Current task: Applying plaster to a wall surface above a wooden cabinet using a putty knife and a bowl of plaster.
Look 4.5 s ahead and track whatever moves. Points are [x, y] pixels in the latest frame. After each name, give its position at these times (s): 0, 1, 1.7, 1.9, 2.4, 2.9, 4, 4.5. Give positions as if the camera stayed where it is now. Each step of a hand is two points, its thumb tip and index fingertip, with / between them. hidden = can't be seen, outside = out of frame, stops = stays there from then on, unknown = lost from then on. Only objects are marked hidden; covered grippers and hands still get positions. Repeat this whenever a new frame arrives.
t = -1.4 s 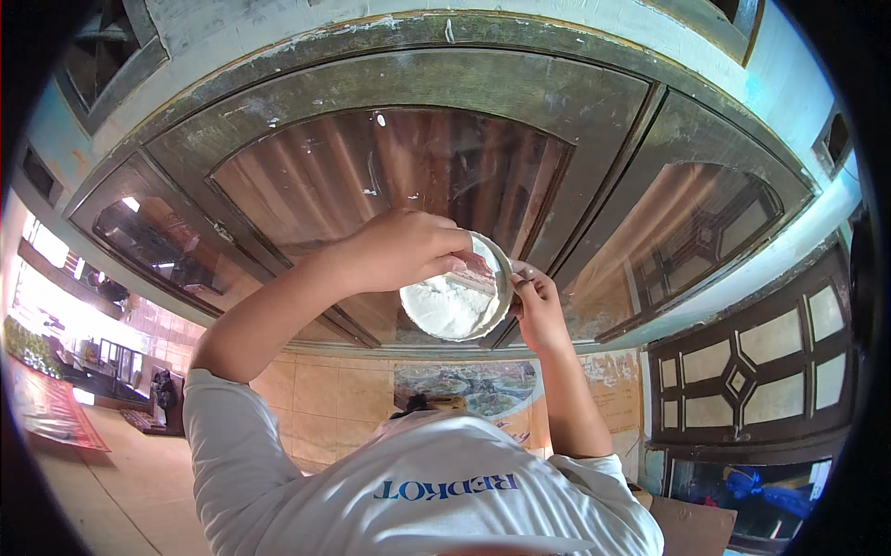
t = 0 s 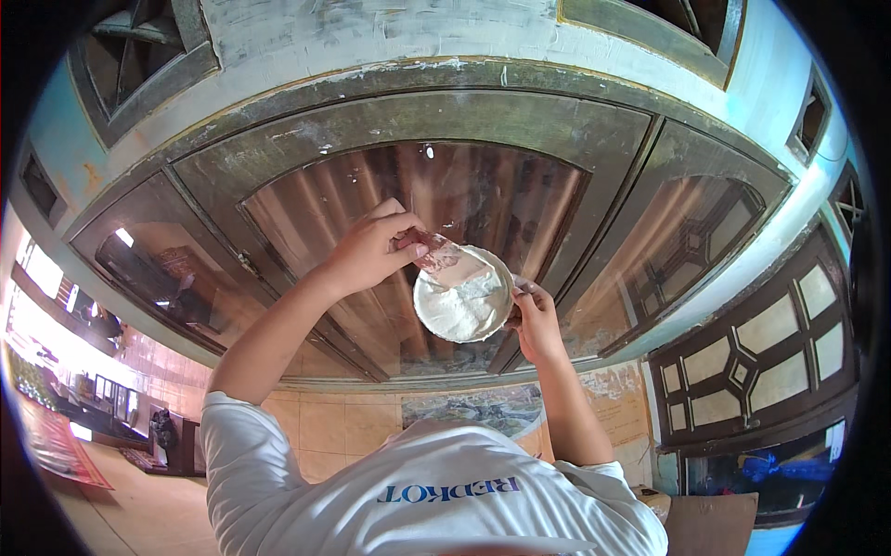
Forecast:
red putty knife: [445, 259] [448, 259] [456, 261] [468, 266] [480, 277] [475, 266] [462, 277] [421, 212]
left hand: [421, 247]/[418, 230] [429, 232]/[427, 241] [444, 253]/[447, 235] [459, 263]/[472, 236] [473, 272]/[492, 251] [461, 260]/[473, 233] [451, 280]/[448, 261] [408, 218]/[409, 203]
right hand: [514, 286]/[502, 280] [515, 291]/[502, 284] [514, 291]/[501, 282] [517, 290]/[504, 280] [519, 290]/[506, 282] [520, 281]/[510, 261] [509, 282]/[498, 262] [520, 272]/[509, 248]

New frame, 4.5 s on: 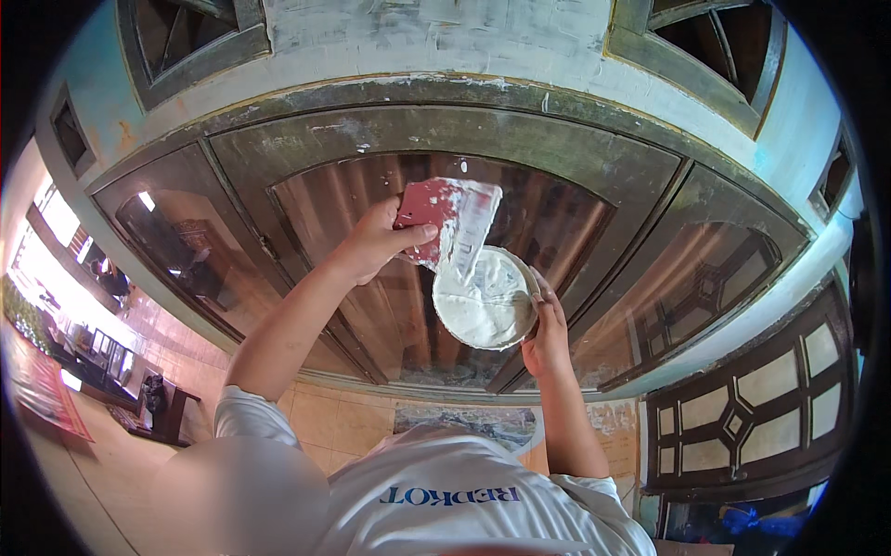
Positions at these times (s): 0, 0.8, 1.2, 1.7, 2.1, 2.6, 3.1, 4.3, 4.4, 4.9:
round bowl of white plaster: [486, 299] [489, 298] [491, 301] [494, 301] [497, 302] [480, 300] [468, 300] [483, 306] [482, 305] [472, 304]
red putty knife: [448, 224] outside outside outside outside [309, 3] outside outside outside [268, 47]
left hand: [434, 228]/[437, 214] outside outside outside outside outside outside outside outside [206, 84]/[237, 12]
right hand: [535, 296]/[527, 272] [536, 294]/[526, 270] [539, 297]/[529, 273] [542, 297]/[532, 273] [543, 297]/[533, 272] [527, 294]/[517, 270] [515, 292]/[504, 269] [529, 298]/[517, 279] [529, 296]/[516, 278] [516, 296]/[505, 277]

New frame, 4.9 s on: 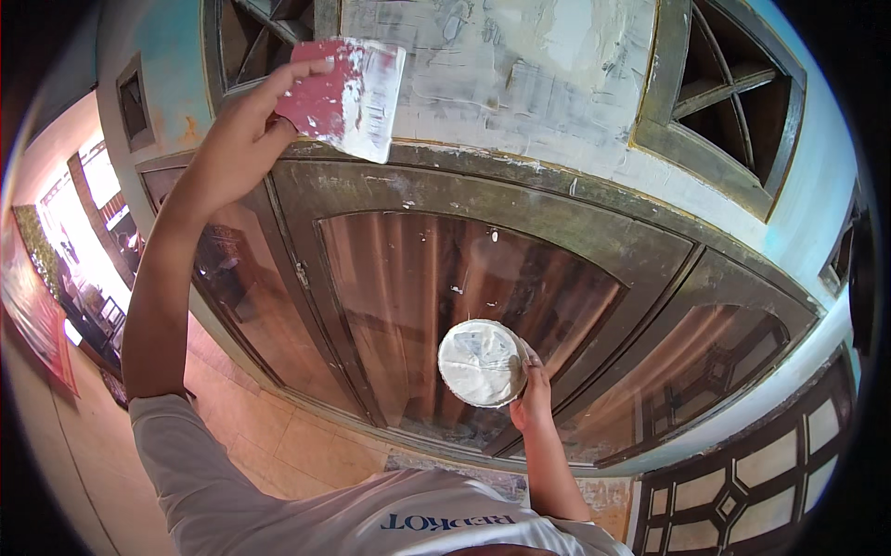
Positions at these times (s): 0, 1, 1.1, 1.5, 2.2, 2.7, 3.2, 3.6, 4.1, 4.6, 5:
round bowl of white plaster: [483, 363] [507, 375] [510, 376] [514, 374] [508, 371] [500, 369] [492, 367] [493, 372] [493, 377] stops
red putty knife: [343, 97] [410, 23] [416, 13] [411, 7] [427, 15] [439, 21] [447, 39] [394, 37] [381, 33] [403, 31] [402, 31]
left hand: [283, 116]/[321, 58] outside outside outside outside outside [403, 7]/[388, 9] [357, 16]/[346, 21] [346, 12]/[334, 16] [362, 9]/[346, 10] [359, 5]/[347, 8]
right hand: [525, 361]/[518, 342] [546, 377]/[542, 357] [549, 378]/[543, 357] [557, 377]/[549, 357] [551, 374]/[544, 354] [542, 370]/[537, 351] [532, 367]/[529, 348] [534, 371]/[529, 351] [534, 375]/[528, 356] stops

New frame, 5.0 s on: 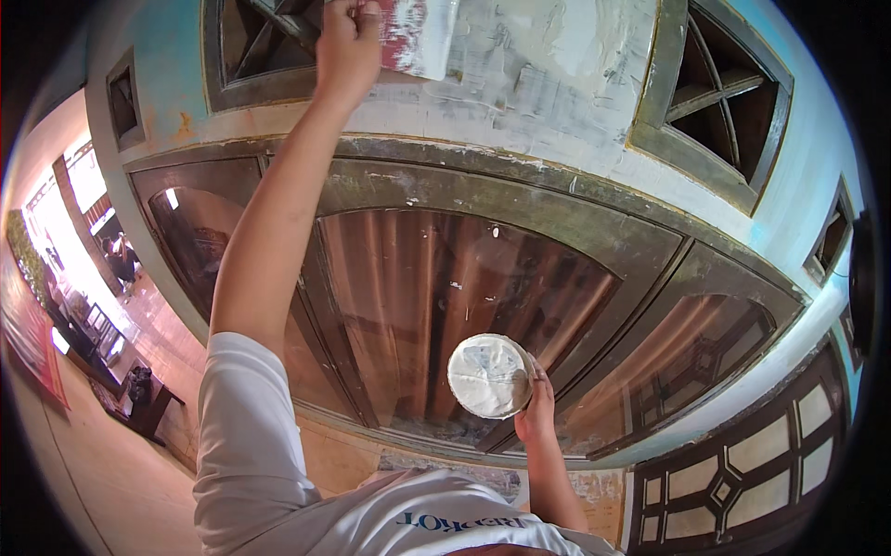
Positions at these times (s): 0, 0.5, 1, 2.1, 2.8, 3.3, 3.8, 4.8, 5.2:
round bowl of white plaster: [491, 375] [488, 378] [491, 379] [471, 378] [485, 386] [503, 381] [508, 370] [504, 356] [497, 357]
red putty knife: [409, 31] [412, 32] [363, 52] [384, 205] [457, 180] [446, 11] [469, 4] hidden hidden
left hand: [369, 3]/[355, 5] [378, 5]/[360, 6] [323, 40]/[331, 30] [355, 182]/[374, 173] [411, 140]/[429, 136] outside outside outside outside
right hand: [531, 373]/[525, 356] [528, 375]/[522, 357] [531, 377]/[525, 359] [512, 373]/[506, 353] [528, 382]/[520, 363] [545, 380]/[539, 361] [551, 369]/[543, 351] [543, 354]/[538, 336] [538, 352]/[531, 335]

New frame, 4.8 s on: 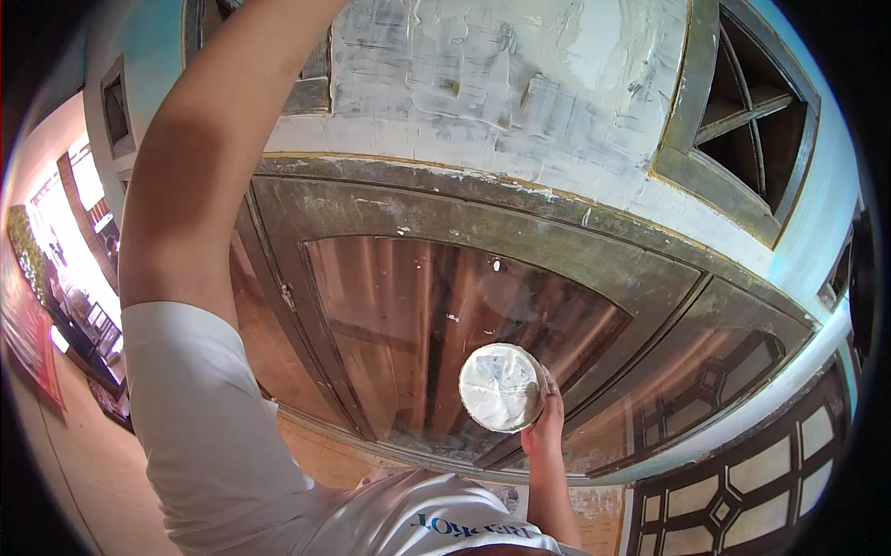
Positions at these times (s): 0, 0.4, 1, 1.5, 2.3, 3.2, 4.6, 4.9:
round bowl of white plaster: [503, 388] [495, 388] [483, 389] [477, 389] [459, 399] [471, 394] [460, 405] [452, 407]
red putty knife: hidden hidden hidden [423, 21] [374, 33] [373, 299] [422, 392] [416, 393]
left hand: outside outside outside outside outside [342, 274]/[332, 266] [410, 395]/[442, 391] [406, 401]/[438, 397]
right hand: [544, 387]/[539, 367] [539, 385]/[532, 366] [525, 386]/[520, 366] [522, 385]/[513, 367] [504, 394]/[497, 376] [516, 397]/[513, 374] [507, 418]/[502, 396] [489, 427]/[493, 400]

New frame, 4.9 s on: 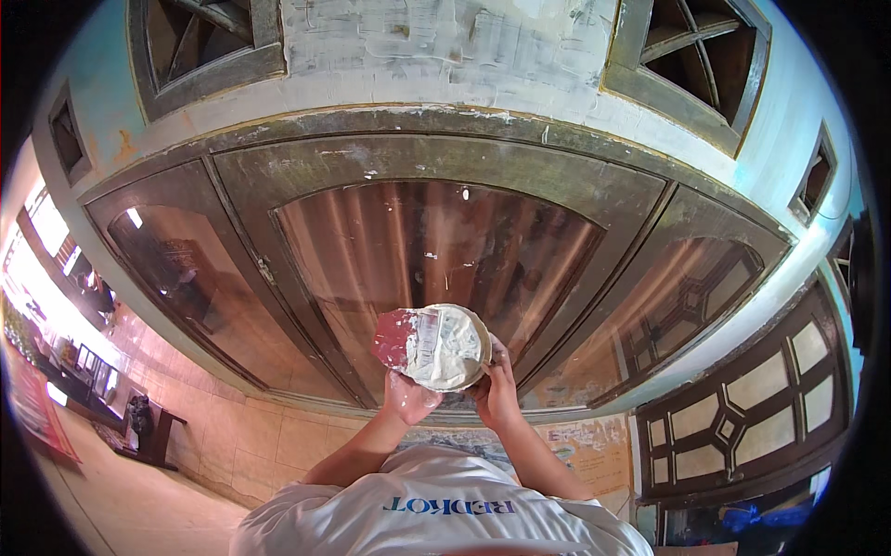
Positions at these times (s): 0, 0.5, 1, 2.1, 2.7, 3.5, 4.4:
round bowl of white plaster: [445, 347] [434, 352] [451, 375] [408, 305] [339, 226] [345, 270] [363, 323]
red putty knife: [408, 341] [399, 340] [422, 347] [408, 296] [410, 132] outside outside
left hand: [400, 350]/[430, 340] [399, 351]/[431, 337] [410, 354]/[444, 342] [363, 292]/[401, 273] [281, 229]/[322, 189] [289, 271]/[323, 238] [312, 311]/[355, 290]
right hand: [486, 361]/[485, 334] [470, 371]/[474, 346] [430, 339]/[421, 285] [421, 296]/[415, 278] [429, 139]/[436, 123] outside outside

